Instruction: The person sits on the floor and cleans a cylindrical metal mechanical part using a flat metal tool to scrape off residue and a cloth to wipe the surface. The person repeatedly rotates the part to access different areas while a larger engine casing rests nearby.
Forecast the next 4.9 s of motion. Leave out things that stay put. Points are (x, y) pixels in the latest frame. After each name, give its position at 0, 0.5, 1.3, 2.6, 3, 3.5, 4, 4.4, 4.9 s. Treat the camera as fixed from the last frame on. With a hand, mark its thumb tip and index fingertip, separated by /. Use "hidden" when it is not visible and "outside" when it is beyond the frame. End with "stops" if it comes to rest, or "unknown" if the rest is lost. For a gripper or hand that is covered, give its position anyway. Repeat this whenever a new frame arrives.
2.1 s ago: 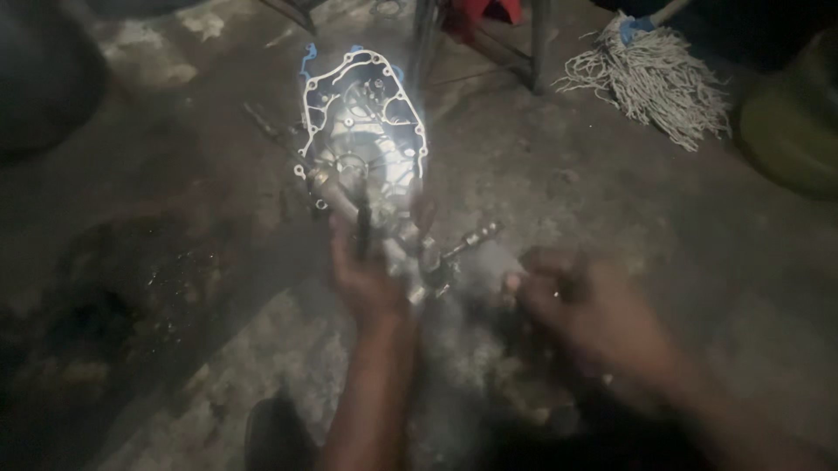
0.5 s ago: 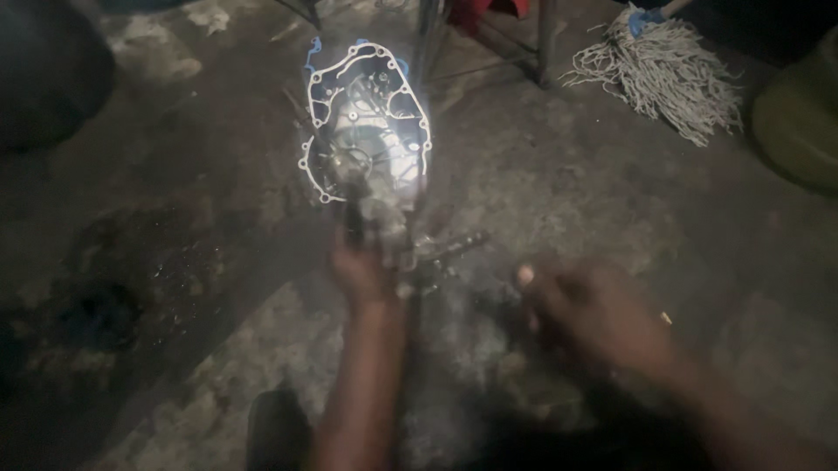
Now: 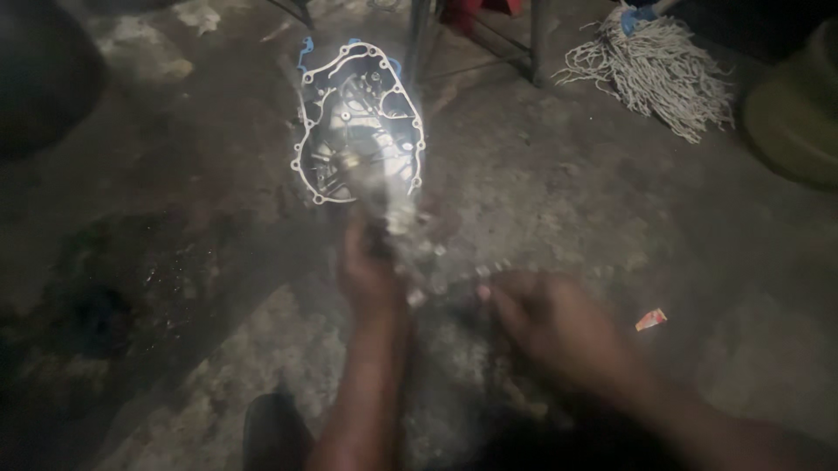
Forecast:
cylindrical metal part with rod: (399, 222) (419, 238) (409, 243) (355, 240) (353, 241) (362, 238) (391, 241) (405, 248) (432, 232)
flat metal scraper blade: (504, 298) (552, 319) (547, 306) (498, 335) (492, 333) (495, 331) (508, 293) (495, 279) (509, 282)
left hand: (357, 210)/(384, 181) (381, 206)/(410, 196) (375, 213)/(437, 207) (366, 211)/(420, 193) (351, 216)/(402, 193) (350, 216)/(405, 191) (356, 231)/(359, 203) (367, 235)/(368, 217) (399, 224)/(380, 197)
right hand: (496, 302)/(494, 298) (528, 306)/(513, 289) (539, 307)/(503, 280) (476, 352)/(481, 332) (468, 348)/(484, 347) (466, 343)/(477, 354) (480, 291)/(485, 280) (501, 285)/(495, 269) (508, 287)/(510, 269)

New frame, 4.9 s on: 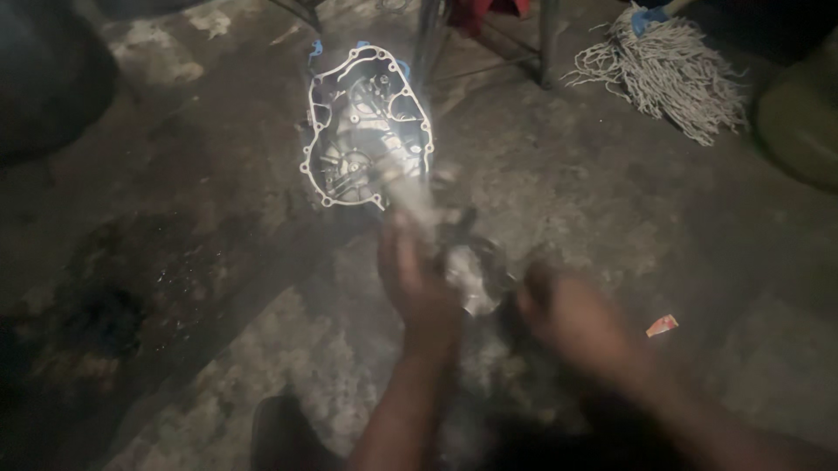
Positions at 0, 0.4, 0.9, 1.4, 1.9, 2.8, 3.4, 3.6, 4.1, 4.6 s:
cylindrical metal part with rod: (440, 238) (428, 248) (452, 256) (444, 250) (458, 247) (465, 261) (464, 265) (463, 266) (471, 266) (483, 271)
flat metal scraper blade: (517, 288) (577, 255) (538, 262) (546, 308) (579, 235) (594, 263) (571, 303) (572, 306) (602, 266) (603, 272)
left hand: (408, 231)/(388, 204) (369, 221)/(408, 211) (397, 223)/(435, 213) (419, 235)/(387, 194) (464, 211)/(433, 195) (460, 208)/(415, 198) (444, 206)/(444, 212) (441, 207)/(443, 210) (435, 209)/(428, 199) (453, 228)/(451, 210)
right hand: (516, 294)/(518, 275) (562, 273)/(554, 234) (525, 312)/(505, 249) (560, 305)/(522, 267) (592, 236)/(584, 238) (587, 250)/(591, 232) (534, 293)/(526, 251) (531, 300)/(520, 268) (558, 258)/(546, 256) (553, 267)/(541, 269)

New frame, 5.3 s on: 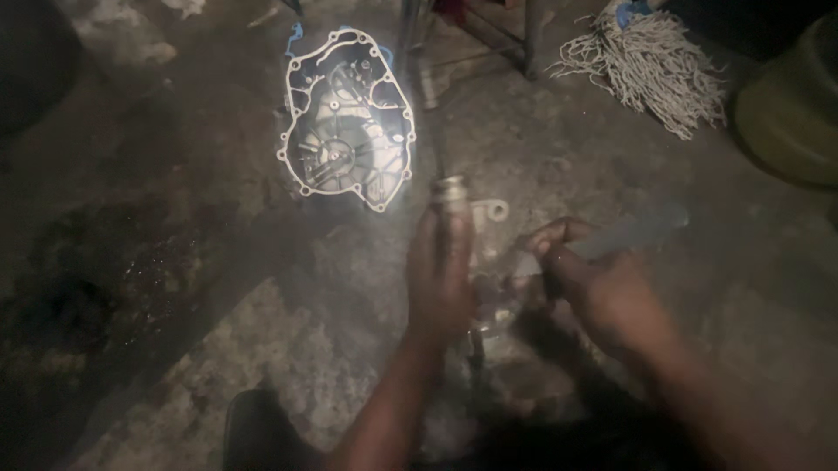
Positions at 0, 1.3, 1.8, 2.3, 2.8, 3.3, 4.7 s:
cylindrical metal part with rod: (474, 262) (447, 268) (436, 259) (436, 272) (443, 274) (438, 273) (407, 266)
flat metal scraper blade: (598, 241) (625, 232) (623, 287) (630, 300) (566, 318) (558, 320) hidden
left hand: (456, 222)/(468, 202) (412, 223)/(435, 197) (391, 217)/(443, 195) (390, 226)/(431, 189) (409, 230)/(460, 206) (397, 231)/(445, 201) (374, 220)/(419, 218)
right hand: (547, 248)/(535, 258) (574, 240)/(564, 247) (593, 315)/(581, 302) (539, 289)/(527, 279) (538, 285)/(525, 279) (548, 277)/(534, 273) (522, 302)/(499, 271)

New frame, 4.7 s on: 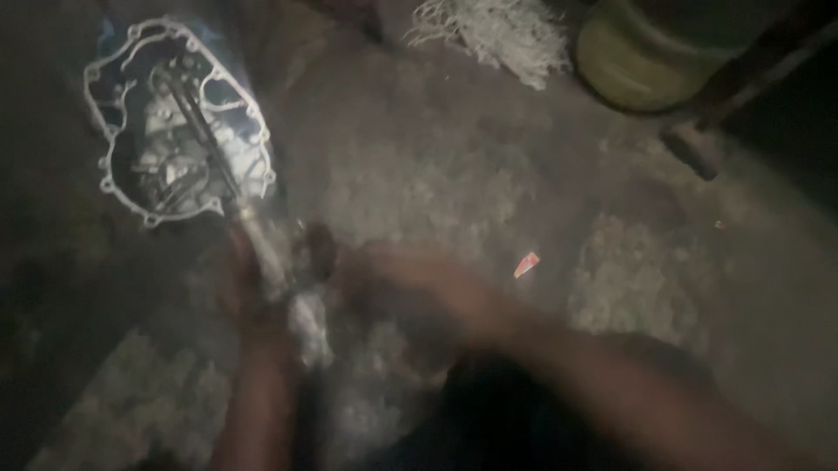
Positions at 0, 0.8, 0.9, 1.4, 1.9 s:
cylindrical metal part with rod: (285, 281) (322, 282) (321, 280) (326, 279) (323, 267)
flat metal scraper blade: hidden (452, 274) (417, 273) (445, 280) (454, 235)
left hand: (231, 241)/(290, 226) (274, 235)/(329, 230) (270, 233)/(329, 228) (272, 235)/(328, 229) (252, 220)/(286, 190)
right hand: (389, 299)/(357, 273) (427, 279)/(400, 263) (418, 282)/(381, 266) (425, 299)/(390, 273) (435, 243)/(438, 225)

